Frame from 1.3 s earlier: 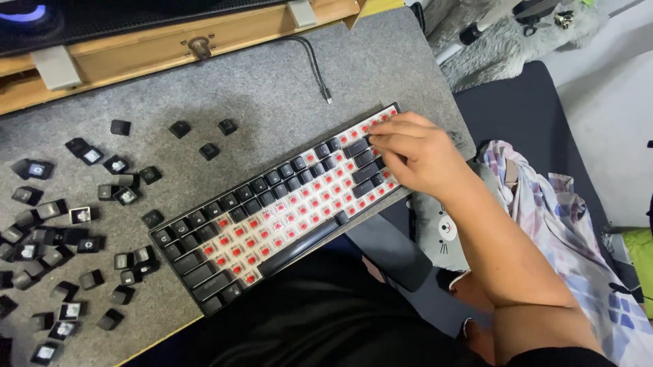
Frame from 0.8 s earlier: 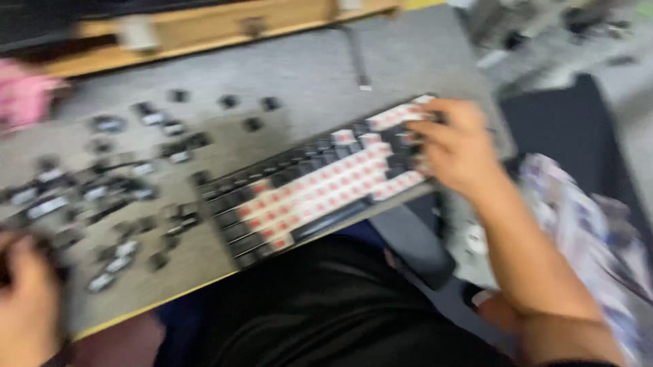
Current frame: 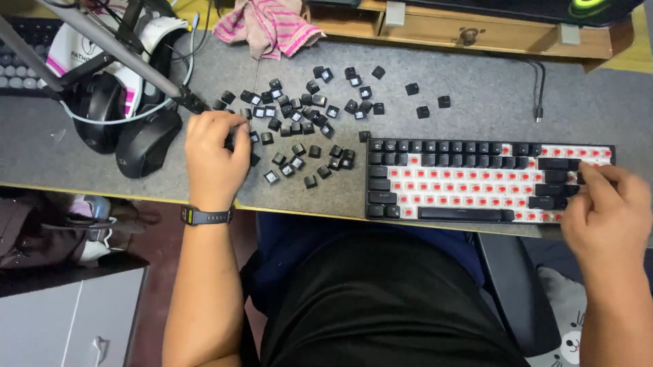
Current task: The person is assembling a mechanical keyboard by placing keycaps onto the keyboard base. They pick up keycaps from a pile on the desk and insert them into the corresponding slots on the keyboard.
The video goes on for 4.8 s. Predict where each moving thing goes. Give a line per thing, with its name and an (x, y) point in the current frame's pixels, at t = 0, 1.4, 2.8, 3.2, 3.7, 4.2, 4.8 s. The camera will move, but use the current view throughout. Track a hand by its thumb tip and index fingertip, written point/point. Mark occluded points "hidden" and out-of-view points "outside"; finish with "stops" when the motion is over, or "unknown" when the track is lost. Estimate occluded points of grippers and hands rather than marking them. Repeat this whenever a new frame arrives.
black keycap: (231, 141) (396, 160) (433, 197) (433, 197) (450, 211) hidden hidden
left hand: (241, 126)/(246, 124) (392, 173)/(399, 151) (427, 206)/(433, 193) (428, 209)/(431, 194) (453, 224)/(454, 208) (484, 210)/(465, 211) (478, 203)/(459, 205)
right hand: (591, 190)/(586, 163) (422, 181)/(419, 158) (434, 211)/(441, 193) (441, 209)/(439, 196) (454, 218)/(455, 207) (469, 215)/(476, 207) (473, 208)/(481, 201)

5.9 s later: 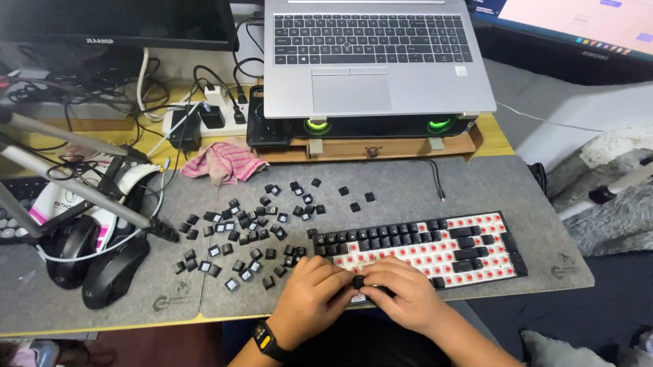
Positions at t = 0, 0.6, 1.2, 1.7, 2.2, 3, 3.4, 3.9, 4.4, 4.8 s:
black keycap: (358, 281) (357, 286) (381, 272) (383, 272) (391, 272) (391, 268) (441, 219) (418, 196) (416, 197) (413, 198)
left hand: (358, 288)/(352, 277) (358, 292)/(353, 280) (359, 298)/(344, 288) (360, 296)/(343, 287) (348, 288)/(343, 292) (355, 293)/(349, 286) (353, 292)/(351, 286) (355, 288)/(351, 280) (239, 241)/(242, 232) (235, 252)/(237, 240)
right hand: (361, 291)/(364, 285) (362, 294)/(362, 285) (382, 278)/(380, 273) (385, 280)/(386, 271) (393, 280)/(394, 273) (394, 277)/(394, 268) (446, 220)/(446, 215) (425, 198)/(420, 191) (374, 196)/(367, 192) (285, 225)/(273, 216)

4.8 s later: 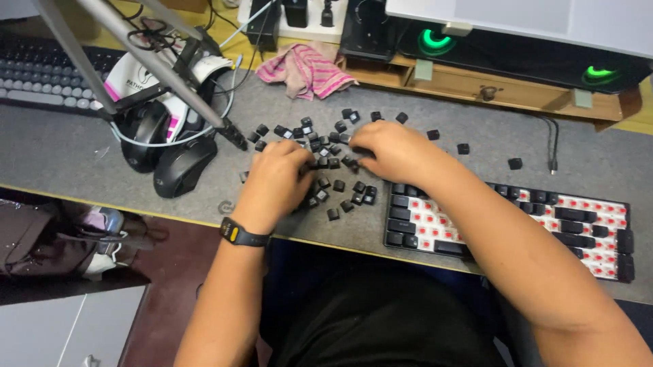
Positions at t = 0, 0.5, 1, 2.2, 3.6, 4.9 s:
left hand: (306, 177)/(311, 165) (347, 175)/(350, 172) (347, 169)/(352, 166) (301, 170)/(304, 155) (300, 148)/(301, 139) (285, 149)/(284, 151)
right hand: (363, 161)/(351, 148) (367, 142)/(363, 141) (377, 132)/(371, 129) (339, 147)/(335, 144) (336, 128)/(329, 129) (331, 139)/(327, 137)

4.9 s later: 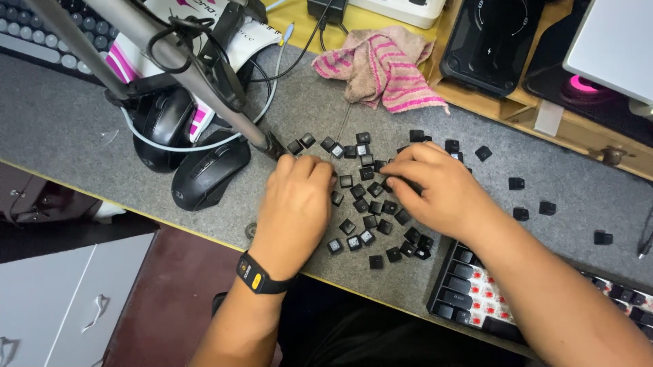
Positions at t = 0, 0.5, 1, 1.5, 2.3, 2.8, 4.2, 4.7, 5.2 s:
left hand: (331, 179)/(328, 179) (263, 172)/(280, 154) (324, 160)/(343, 155) (328, 148)/(337, 154) (321, 216)/(311, 211) (322, 207)/(320, 204) (338, 246)/(332, 258) (331, 245)/(319, 248) (339, 273)/(333, 266)
right hand: (390, 177)/(384, 170) (361, 160)/(361, 145) (386, 144)/(387, 145) (416, 140)/(413, 135) (454, 176)/(447, 170) (473, 158)/(466, 153) (374, 243)/(367, 244) (404, 232)/(391, 220) (423, 257)/(414, 244)

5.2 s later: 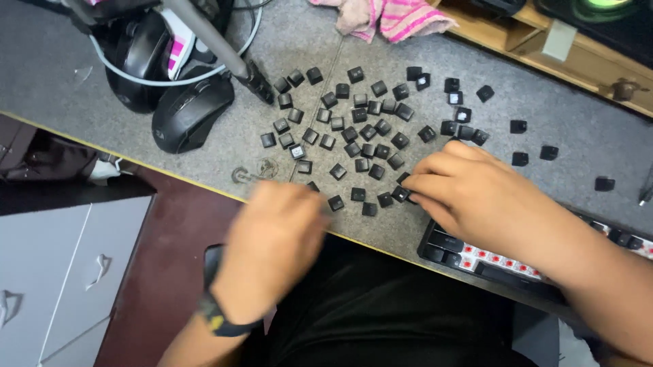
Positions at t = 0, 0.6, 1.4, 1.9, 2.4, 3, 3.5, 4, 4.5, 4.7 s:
black keycap: hidden hidden hidden hidden hidden (630, 316) (637, 322) (652, 331) (627, 308) (622, 306)
left hand: (325, 215)/(319, 208) (365, 206)/(364, 190) (352, 216)/(356, 191) (392, 252)/(403, 234) (437, 316)/(452, 292) (375, 208)/(380, 205) (372, 203)/(377, 202) (342, 181)/(340, 176) (360, 195)/(362, 192) (361, 201)/(365, 198)
right hand: (414, 201)/(405, 189) (624, 197)/(619, 181) (414, 308)/(400, 302) (479, 307)/(462, 285) (515, 352)/(501, 333) (629, 330)/(631, 319) (642, 337)/(639, 327) outside (630, 327)/(624, 315) (618, 323)/(622, 312)

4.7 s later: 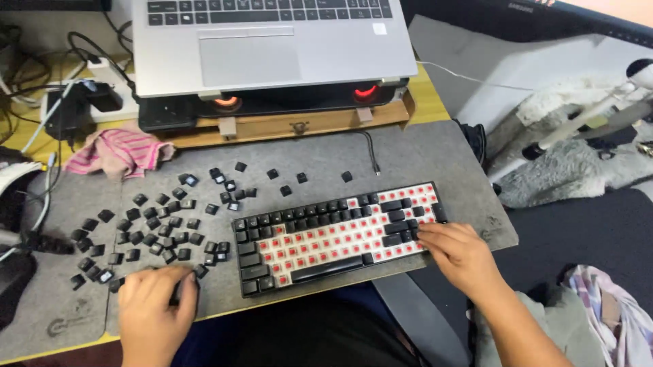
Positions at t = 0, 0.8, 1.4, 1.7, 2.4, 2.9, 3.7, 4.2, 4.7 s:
black keycap: (415, 233) (430, 234) (432, 230) (431, 228) (414, 233) (413, 234) (415, 231) (421, 229) (463, 230)
right hand: (423, 246)/(418, 237) (440, 244)/(430, 224) (444, 240)/(432, 222) (445, 238)/(429, 219) (430, 244)/(416, 232) (427, 247)/(414, 234) (422, 242)/(416, 233) (428, 236)/(427, 231) (471, 233)/(467, 228)

